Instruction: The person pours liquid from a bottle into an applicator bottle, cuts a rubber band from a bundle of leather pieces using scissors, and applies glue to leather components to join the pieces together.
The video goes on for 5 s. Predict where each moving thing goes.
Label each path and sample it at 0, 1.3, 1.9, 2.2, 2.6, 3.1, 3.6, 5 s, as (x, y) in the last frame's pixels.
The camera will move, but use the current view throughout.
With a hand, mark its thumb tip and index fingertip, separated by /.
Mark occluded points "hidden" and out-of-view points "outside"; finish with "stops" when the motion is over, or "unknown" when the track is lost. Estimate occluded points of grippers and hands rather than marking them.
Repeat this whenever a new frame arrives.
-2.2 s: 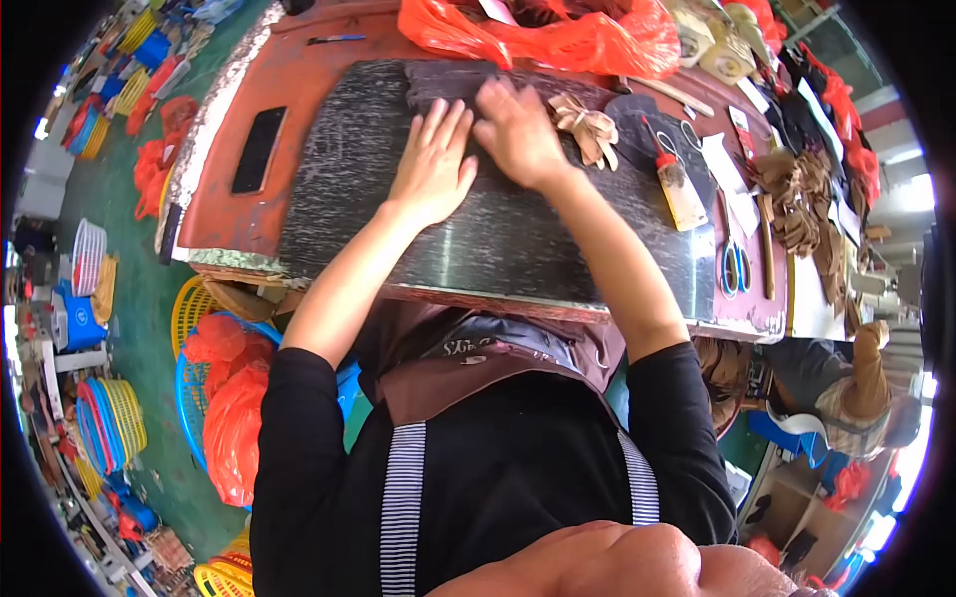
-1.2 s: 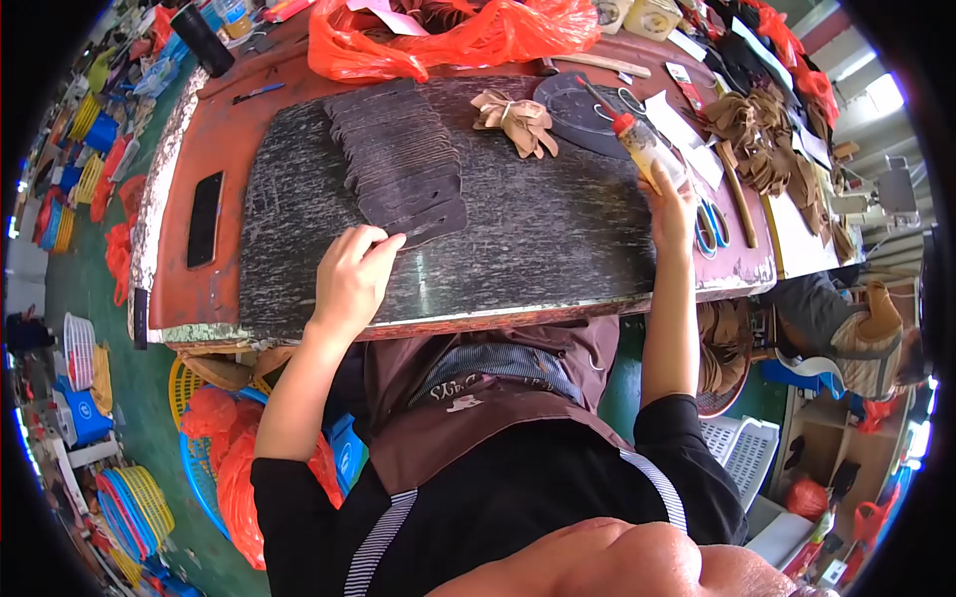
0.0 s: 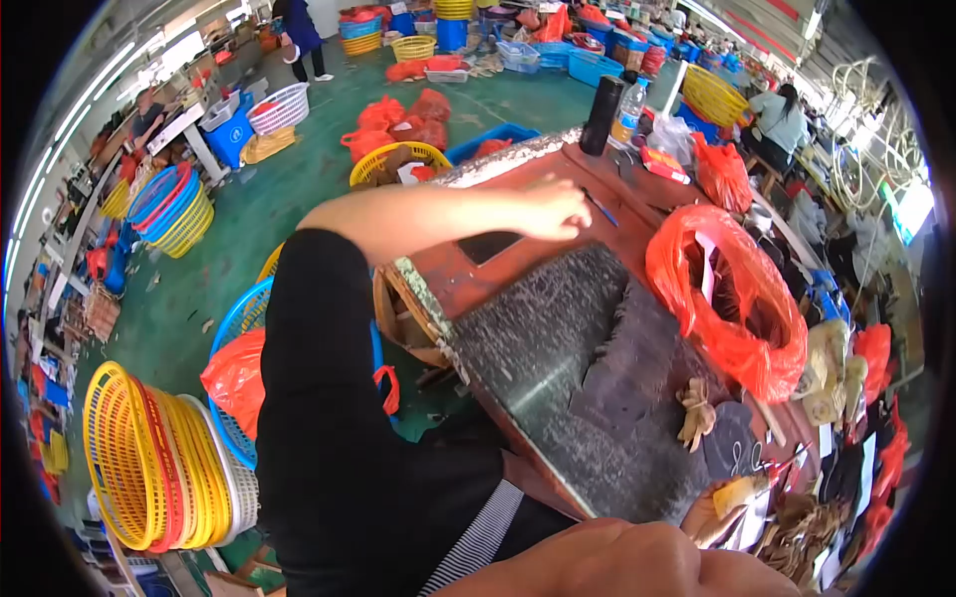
small glue applicator bottle: (736, 494) hidden (707, 512) (697, 489) (704, 487) (714, 485) (663, 510) (672, 480)
red nozzle cap: (775, 472) hidden (729, 532) (716, 499) (724, 488) (734, 472) (687, 511) (704, 475)
clear plastic drink bottle with blue label: (630, 110) (632, 110) (687, 88) (738, 189) (715, 500) (738, 535) stops
blue bottle cap: (644, 81) (644, 81) (686, 31) (743, 120) (776, 488) (784, 537) stops
left hand: (569, 236)/(578, 227) (641, 110)/(609, 81) (692, 67)/(686, 63) (749, 134)/(752, 129) (701, 523)/(741, 489) (703, 503)/(733, 449) (661, 529)/(691, 507) (650, 510)/(670, 502)
right hand: (743, 505)/(744, 477) (712, 489)/(717, 500) (701, 498)/(720, 511) (678, 488)/(710, 486) (688, 536)/(737, 523) (717, 523)/(746, 536) (677, 487)/(697, 483) (705, 492)/(713, 448)

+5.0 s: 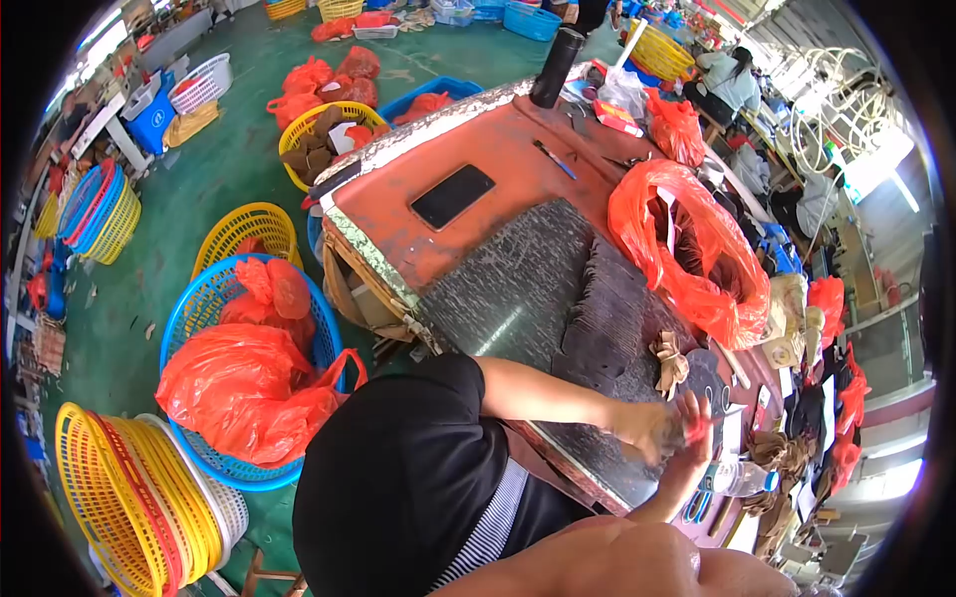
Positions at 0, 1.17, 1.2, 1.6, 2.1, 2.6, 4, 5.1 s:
small glue applicator bottle: (665, 434) (659, 427) (660, 429) (646, 424) (657, 411) (657, 387) stops
red nozzle cap: (698, 428) (691, 421) (691, 424) (697, 410) (693, 415) (714, 408) (686, 408) (686, 408)
clear plastic drink bottle with blue label: (736, 478) (736, 478) (736, 478) (736, 478) (736, 478) (736, 478) (671, 496) (634, 514)
blue bottle cap: (771, 481) (771, 481) (771, 481) (771, 481) (771, 481) (771, 481) hidden (740, 534)
left hand: (648, 464)/(664, 454) (642, 453)/(653, 437) (641, 459)/(651, 445) (652, 418)/(656, 444) (650, 440)/(671, 412) (659, 417)/(674, 383) (643, 534)/(719, 481) (609, 536)/(656, 549)
right hand: (704, 445)/(701, 401) (689, 419)/(690, 418) (689, 421)/(690, 420) (705, 418)/(701, 391) (707, 419)/(703, 404) (721, 397)/(724, 388) (758, 486)/(754, 506) (739, 538)/(733, 505)

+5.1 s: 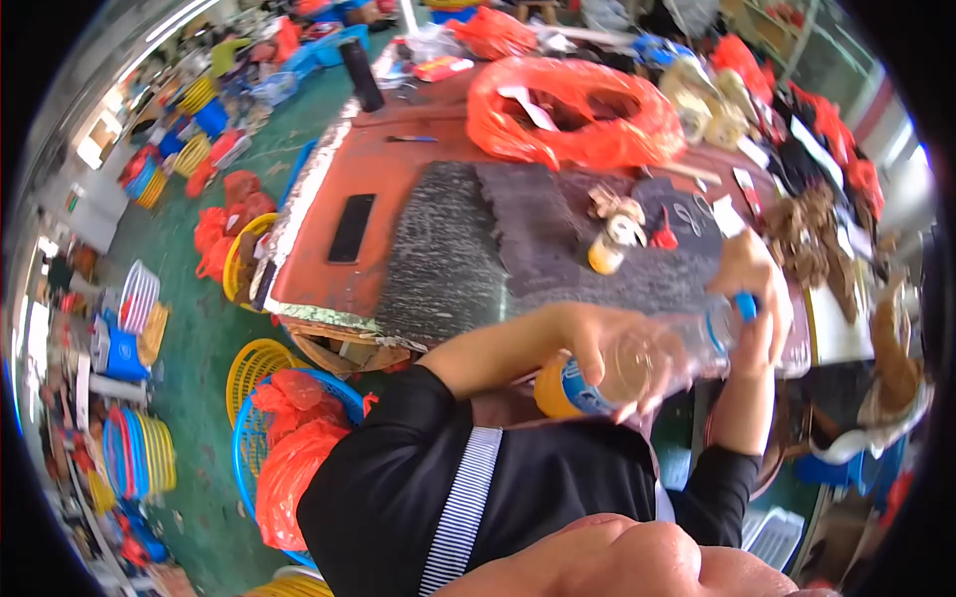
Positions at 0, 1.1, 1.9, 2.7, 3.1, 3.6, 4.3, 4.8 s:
clear plastic drink bottle with blue label: (635, 363) (674, 297) (703, 227) (710, 215) (709, 207) stops
blue bottle cap: (744, 307) hidden (696, 295) stops
left hand: (593, 398)/(683, 382) (647, 351)/(661, 278) (632, 321)/(648, 267) (631, 309)/(639, 260) stops
right hand: (743, 313)/(716, 285) (661, 302)/(685, 265) (725, 255)/(714, 201) (723, 212)/(702, 181) (720, 204)/(696, 173) stops

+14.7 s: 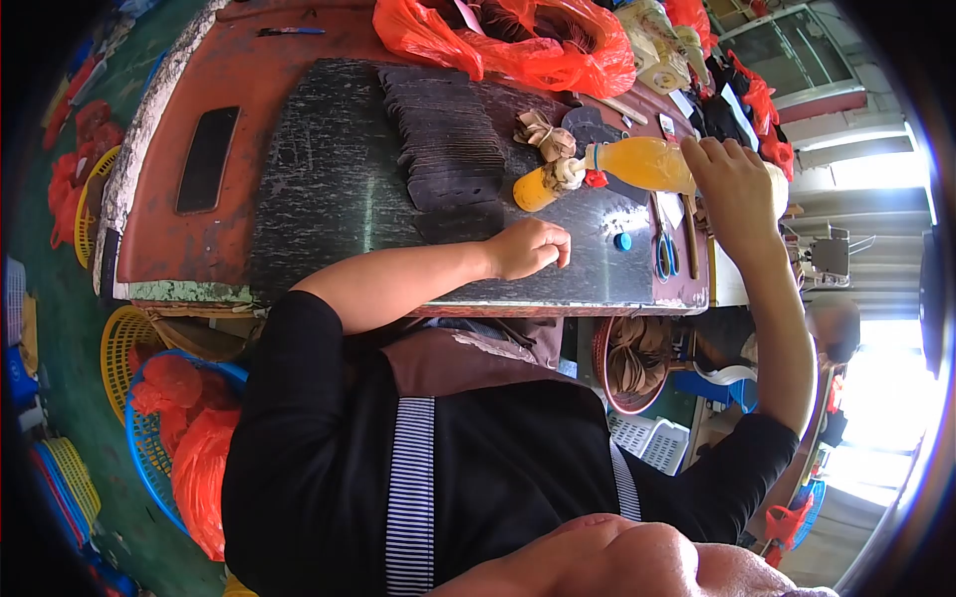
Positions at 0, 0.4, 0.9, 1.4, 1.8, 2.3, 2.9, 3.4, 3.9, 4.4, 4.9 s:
clear plastic drink bottle with blue label: (681, 169) (681, 168) (681, 169) (676, 174) (657, 192) (638, 202) (621, 214) (631, 210) (635, 207) (627, 209) (626, 213)
right hand: (706, 173)/(692, 144) (706, 172)/(692, 143) (704, 172)/(694, 146) (702, 179)/(692, 154) (684, 219)/(681, 173) (653, 233)/(665, 192) (614, 249)/(636, 207) (625, 244)/(651, 204) (627, 242)/(651, 201) (624, 246)/(645, 205) (625, 250)/(644, 208)

